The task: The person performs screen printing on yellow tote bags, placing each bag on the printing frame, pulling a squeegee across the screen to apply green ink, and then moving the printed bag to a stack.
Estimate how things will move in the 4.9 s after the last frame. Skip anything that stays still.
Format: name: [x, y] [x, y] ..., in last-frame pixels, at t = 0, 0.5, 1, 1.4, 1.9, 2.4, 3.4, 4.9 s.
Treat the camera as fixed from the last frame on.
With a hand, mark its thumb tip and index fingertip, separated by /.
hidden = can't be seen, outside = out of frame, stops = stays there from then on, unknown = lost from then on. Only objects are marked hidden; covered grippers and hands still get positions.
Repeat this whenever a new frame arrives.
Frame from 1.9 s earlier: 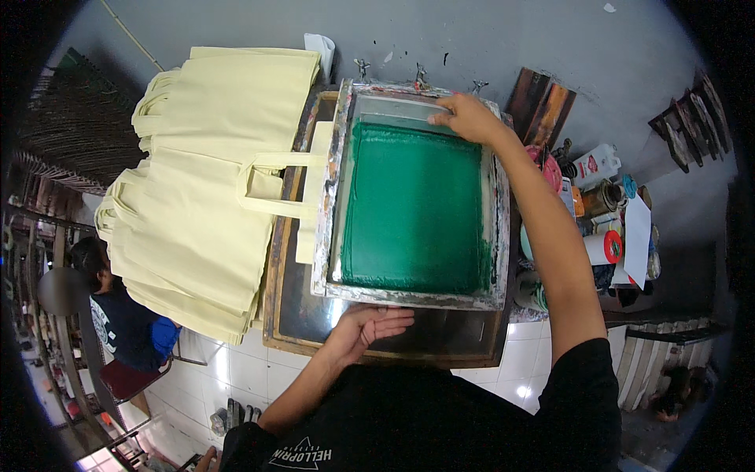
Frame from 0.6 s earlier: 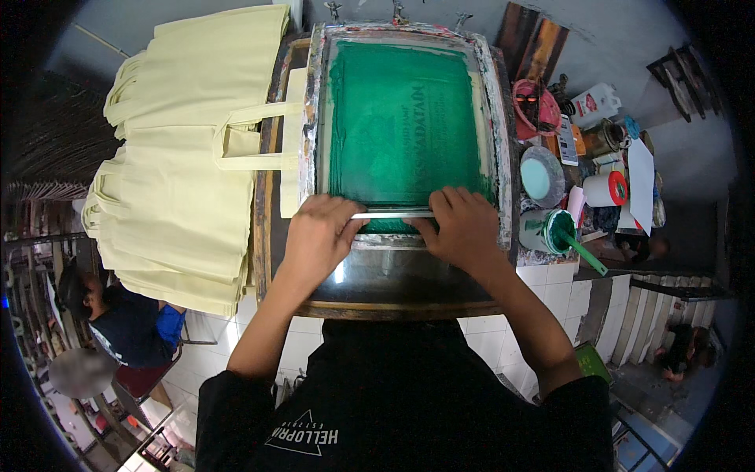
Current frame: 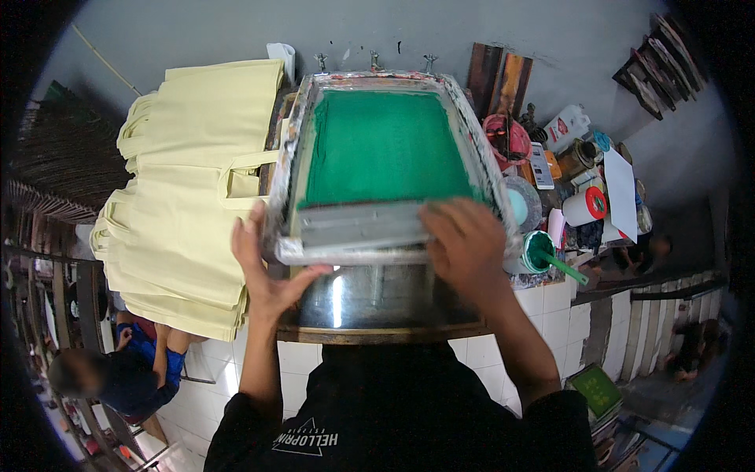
screen printing frame with green ink: [389, 159] [399, 39] [407, 12] [410, 11] [418, 13] [408, 13] [390, 20] [361, 21]
metal squeegee: [372, 224] outside hidden hidden hidden hidden hidden hidden
yellow tote bag: [262, 179] [377, 180] [333, 173] [145, 230] [95, 277] [95, 277] hidden hidden
yellow tote bag: [210, 112] [210, 112] [210, 112] [210, 112] [202, 115] [198, 119] [352, 183] [373, 187]
left hand: [326, 266]/[247, 217] [297, 203]/[275, 178] [226, 173]/[216, 172] [105, 196]/[94, 191] [264, 164]/[264, 147] [197, 102]/[200, 102] [447, 251]/[446, 241] [463, 162]/[438, 123]
right hand: [427, 233]/[429, 214] outside outside outside outside outside outside outside

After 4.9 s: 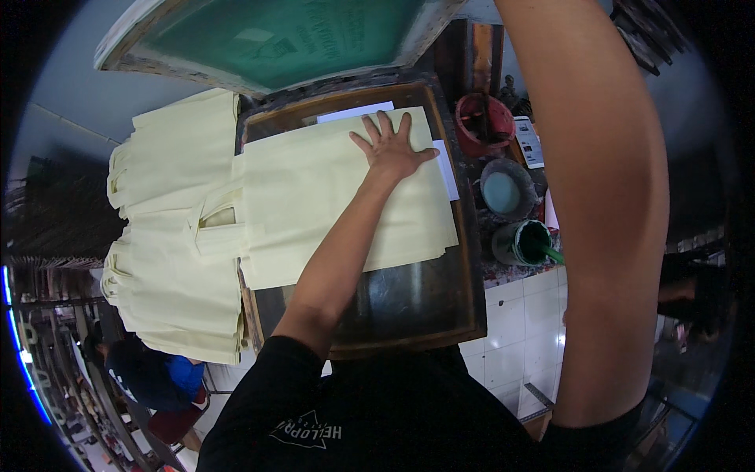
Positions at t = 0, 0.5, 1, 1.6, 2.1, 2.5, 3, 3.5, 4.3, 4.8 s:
screen printing frame with green ink: [289, 33] [288, 34] [337, 175] [356, 179] [358, 184] [351, 187] [351, 187] [351, 187] [295, 153] [311, 34]
metal squeegee: hidden hidden [299, 199] [340, 274] [331, 117] [333, 102] [331, 140] [343, 245] [261, 136] hidden
yellow tote bag: [344, 198] [344, 199] [227, 228] [227, 228] [227, 228] [227, 228] [227, 228] [227, 228] [227, 228] [338, 200]
left hand: [437, 155]/[404, 116] [437, 150]/[400, 109] [310, 279]/[324, 276] [348, 294]/[353, 308] [345, 301]/[354, 305] [324, 229]/[331, 221] [307, 147]/[302, 141] [315, 255]/[308, 245] [219, 245]/[159, 206] [275, 234]/[255, 224]
right hand: outside outside [359, 209]/[362, 187] [370, 272]/[379, 264] [351, 124]/[356, 111] [348, 104]/[368, 89] [343, 147]/[374, 127] [360, 250]/[391, 230] [339, 132]/[352, 106] outside

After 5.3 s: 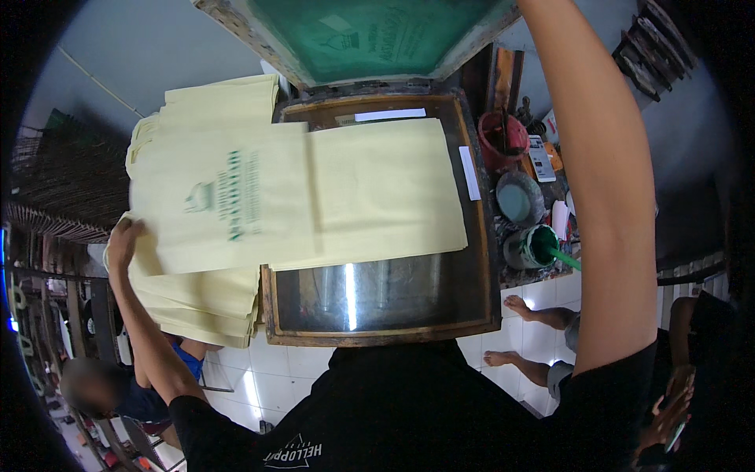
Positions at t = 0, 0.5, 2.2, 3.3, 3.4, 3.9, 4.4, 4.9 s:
screen printing frame with green ink: [372, 33] [370, 26] [345, 35] [385, 177] stops
metal squeegee: hidden hidden hidden [374, 256] [369, 222] [365, 98] [362, 124] [366, 189]
yellow tote bag: [224, 198] [174, 256] hidden hidden hidden hidden hidden hidden
yellow tote bag: [372, 192] [372, 192] [368, 194] [283, 203] stops
left hand: [144, 222]/[140, 220] [437, 166]/[407, 129] [462, 150]/[425, 112] [375, 283]/[380, 294] [375, 285]/[380, 296] [371, 294]/[385, 294] [339, 125]/[334, 116] [339, 193]/[334, 185]
right hand: outside outside outside [399, 254]/[412, 244] [394, 226]/[406, 214] [382, 101]/[392, 90] [375, 131]/[400, 117] [383, 198]/[410, 182]

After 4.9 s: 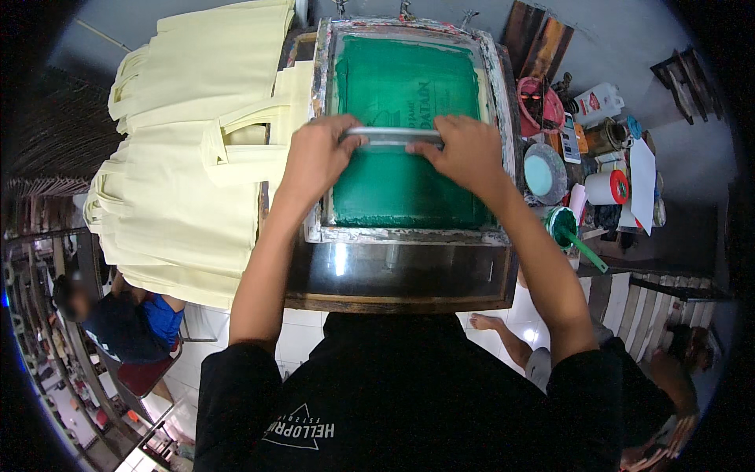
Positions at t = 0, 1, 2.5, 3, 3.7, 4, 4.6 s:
screen printing frame with green ink: [409, 127] [409, 74] outside outside [430, 24] [413, 125] [410, 130]
metal squeegee: [393, 137] [432, 28] hidden hidden outside [415, 175] [395, 83]
yellow tote bag: hidden hidden [381, 143] [388, 142] [284, 144] stops
left hand: [361, 137]/[355, 127] [316, 160]/[272, 115] [484, 112]/[455, 70] [492, 116]/[458, 72] [457, 99]/[441, 73] [393, 242]/[400, 247] [392, 249]/[397, 255]
right hand: [411, 150]/[442, 135] [524, 69]/[545, 58] unknown

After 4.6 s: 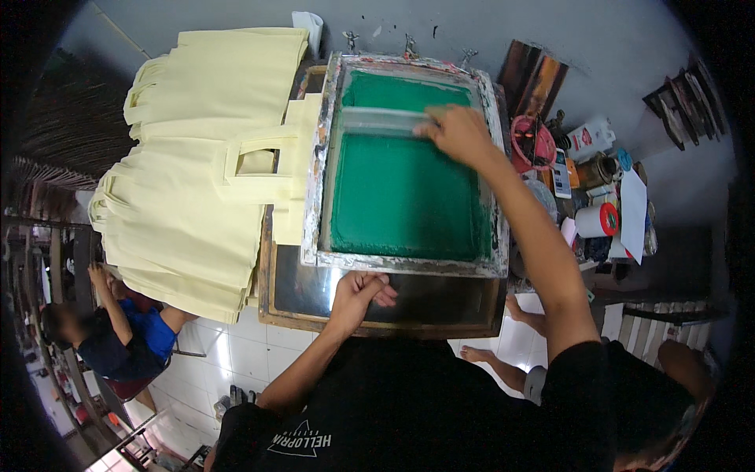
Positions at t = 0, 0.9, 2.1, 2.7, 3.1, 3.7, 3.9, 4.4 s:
screen printing frame with green ink: [407, 165] [406, 163] [414, 158] [449, 9] outside outside outside outside
metal squeegee: [395, 120] [397, 109] [398, 239] hidden hidden hidden hidden hidden
yellow tote bag: [293, 171] [293, 171] [293, 171] [393, 171] [346, 164] [186, 190] stops
yellow tote bag: hidden hidden hidden hidden [474, 184] [391, 175] [397, 172] [384, 173]
left hand: [385, 277]/[390, 283] [373, 108]/[369, 98] [345, 264]/[293, 210] [307, 195]/[280, 175] [238, 153]/[226, 158] [456, 162]/[432, 119] [474, 158]/[450, 113] [449, 130]/[443, 103]
right hand: [415, 132]/[430, 118] [407, 119]/[433, 109] [447, 247]/[447, 235] outside outside outside outside outside

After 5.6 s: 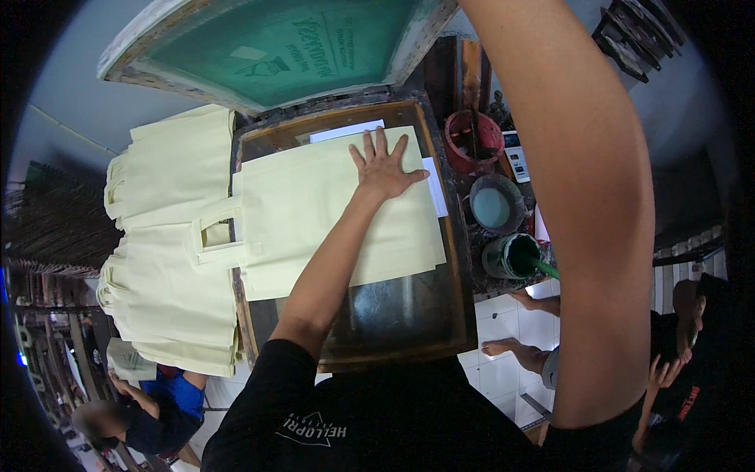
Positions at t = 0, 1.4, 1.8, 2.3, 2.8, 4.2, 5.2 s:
screen printing frame with green ink: [289, 45] [341, 200] [344, 205] [340, 203] [340, 203] [244, 167] [289, 53]
metal squeegee: hidden [334, 266] [327, 207] [328, 119] [323, 149] [240, 76] hidden
yellow tote bag: [339, 212] [250, 234] [250, 234] [250, 234] [250, 234] [322, 231] [157, 277]
left hand: [428, 177]/[402, 136] [346, 310]/[353, 322] [347, 315]/[353, 326] [323, 262]/[331, 249] [302, 155]/[294, 146] [269, 250]/[240, 223] [393, 189]/[369, 152]
right hand: outside [366, 268]/[372, 261] [353, 212]/[363, 201] [345, 119]/[361, 105] [338, 153]/[367, 136] [311, 67]/[344, 50] outside

